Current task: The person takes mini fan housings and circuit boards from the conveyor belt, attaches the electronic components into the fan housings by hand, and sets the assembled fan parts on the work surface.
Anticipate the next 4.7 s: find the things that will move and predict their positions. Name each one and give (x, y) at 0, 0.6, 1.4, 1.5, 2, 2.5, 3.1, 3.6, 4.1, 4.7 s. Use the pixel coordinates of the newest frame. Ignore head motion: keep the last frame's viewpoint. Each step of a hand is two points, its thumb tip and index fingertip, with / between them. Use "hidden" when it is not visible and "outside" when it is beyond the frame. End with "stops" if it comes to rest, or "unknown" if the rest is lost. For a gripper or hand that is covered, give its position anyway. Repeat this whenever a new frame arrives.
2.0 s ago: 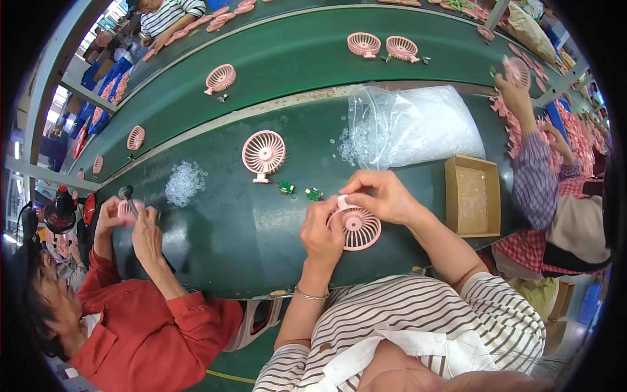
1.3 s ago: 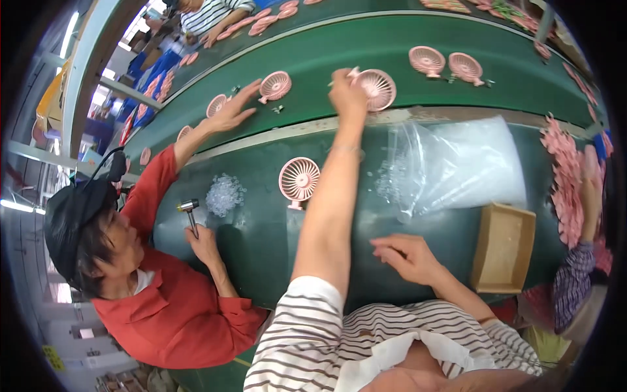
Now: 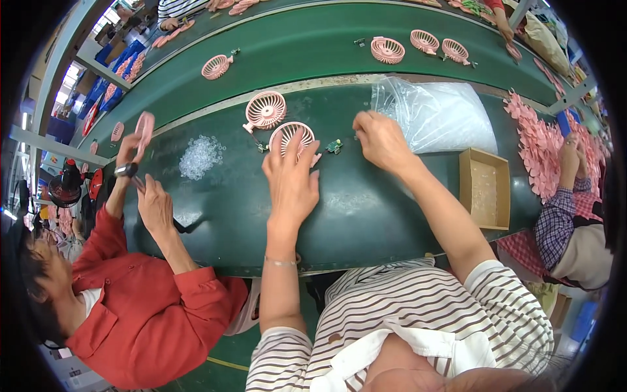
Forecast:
pink fan housing with wired circuit board: (292, 142) (352, 203) (357, 191) (352, 193) (353, 202) (350, 195) (363, 195) (358, 195) (358, 193) (355, 191)
left hand: (310, 173)/(315, 147) (339, 176)/(335, 154) (346, 173)/(342, 152) (343, 174)/(340, 154) (349, 186)/(347, 164) (342, 179)/(337, 157) (353, 181)/(342, 155) (345, 178)/(335, 153) stops
right hand: (362, 132)/(360, 128) (382, 174)/(380, 166) (373, 156)/(370, 151) (372, 150)/(369, 146) (358, 158)/(357, 156) (361, 150)/(360, 147) (360, 160)/(358, 155) (357, 163)/(354, 158) (357, 164)/(354, 158) (356, 167)/(353, 151)

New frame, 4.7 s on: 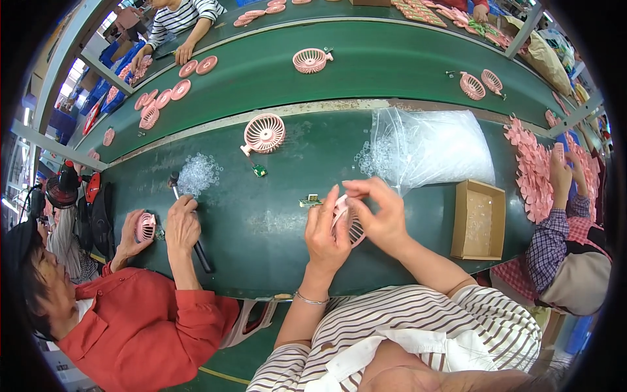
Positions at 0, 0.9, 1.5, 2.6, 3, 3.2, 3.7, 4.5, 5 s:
pink fan housing with wired circuit board: (350, 223) (345, 236) (336, 257) (353, 239) (351, 239) (351, 239) (353, 238) (370, 251) (407, 222)
left hand: (341, 212)/(334, 189) (333, 219)/(325, 196) (326, 239)/(314, 221) (346, 224)/(340, 207) (344, 225)/(340, 208) (345, 225)/(340, 208) (344, 219)/(324, 199) (346, 226)/(329, 209) (365, 208)/(355, 190)
right hand: (352, 199)/(350, 182) (341, 210)/(338, 205) (351, 200)/(346, 190) (355, 204)/(350, 200) (353, 206)/(349, 202) (351, 211)/(347, 206) (351, 207)/(339, 203) (354, 220)/(349, 215) (379, 195)/(372, 187)

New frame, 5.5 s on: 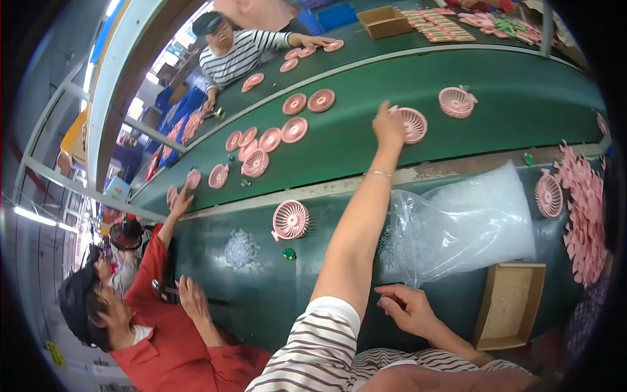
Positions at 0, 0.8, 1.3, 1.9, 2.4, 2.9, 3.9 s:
pink fan housing with wired circuit board: (409, 125) (436, 130) stops
pink fan housing with wired circuit board: (290, 220) (298, 218) (298, 223) (303, 261) (319, 285) (341, 294) (357, 302)
left hand: (401, 110)/(393, 103) (296, 249)/(302, 235) (293, 222)/(305, 213) (302, 258)/(299, 246) (333, 268)/(332, 247) (333, 276)/(329, 264) (355, 275)/(352, 256)
right hand: (385, 297)/(383, 285) (383, 291)/(381, 283) (392, 243)/(386, 238) (382, 232)/(381, 227) (383, 275)/(379, 271) (383, 258)/(379, 255) (382, 252)/(380, 244)

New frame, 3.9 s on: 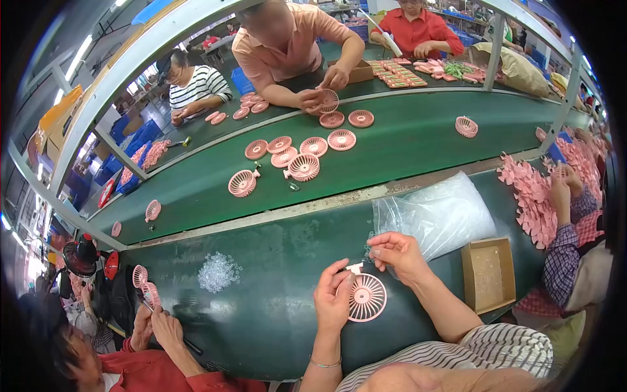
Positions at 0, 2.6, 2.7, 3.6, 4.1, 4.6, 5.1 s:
pink fan housing with wired circuit board: (363, 297) (354, 286) (354, 286) (360, 289) (365, 290) stops
left hand: (353, 276)/(346, 260) (346, 276)/(343, 263) (346, 275)/(343, 263) (352, 276)/(349, 266) (351, 273)/(348, 266) (350, 280)/(345, 266) (372, 159)/(366, 152)
right hand: (374, 250)/(370, 244) (370, 256)/(363, 247) (370, 257)/(363, 247) (363, 260)/(363, 256) (375, 271)/(373, 269) (375, 278)/(370, 274) (370, 288)/(366, 282)

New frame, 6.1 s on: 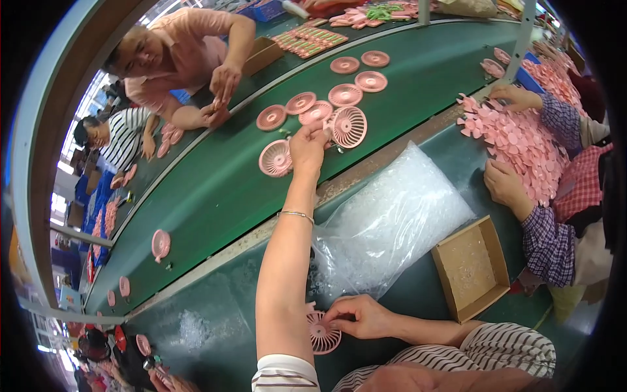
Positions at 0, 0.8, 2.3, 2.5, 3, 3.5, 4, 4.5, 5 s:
pink fan housing with wired circuit board: (321, 332) (315, 345) (315, 345) (315, 345) (315, 345) (315, 345) (315, 345) (315, 345) hidden
pink fan housing with wired circuit board: (347, 127) (294, 285) (342, 299) (339, 299) (332, 296) (327, 296) (325, 294) (322, 291) (334, 295)
left hand: (328, 130)/(324, 124) (245, 314)/(249, 298) (297, 324)/(285, 310) (298, 323)/(282, 311) (301, 321)/(287, 313) (300, 321)/(285, 315) (298, 320)/(283, 316) (295, 315)/(280, 309) (291, 319)/(277, 309)
right hand: (334, 325)/(326, 321) (323, 304)/(313, 296) (306, 306)/(300, 297) (307, 304)/(302, 296) (309, 303)/(296, 290) (309, 306)/(298, 296) (308, 306)/(303, 294) (306, 311)/(295, 297) (299, 307)/(292, 296)

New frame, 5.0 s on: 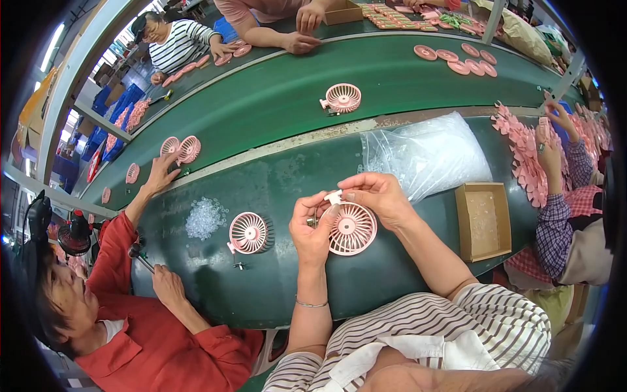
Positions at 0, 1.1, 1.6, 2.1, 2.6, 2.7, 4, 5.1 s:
pink fan housing with wired circuit board: (350, 226) (349, 228) (348, 231) (349, 232) (349, 231) (350, 231) (350, 232) (349, 98)
left hand: (335, 207)/(323, 195) (338, 208)/(328, 196) (336, 209)/(326, 197) (338, 209)/(330, 197) (337, 209)/(329, 198) (337, 209)/(329, 198) (340, 210)/(331, 198) (339, 85)/(326, 82)
right hand: (349, 194)/(342, 185) (348, 194)/(343, 189) (347, 195)/(342, 190) (350, 198)/(345, 193) (351, 196)/(346, 191) (352, 195)/(346, 190) (350, 200)/(341, 193) (371, 211)/(367, 203)

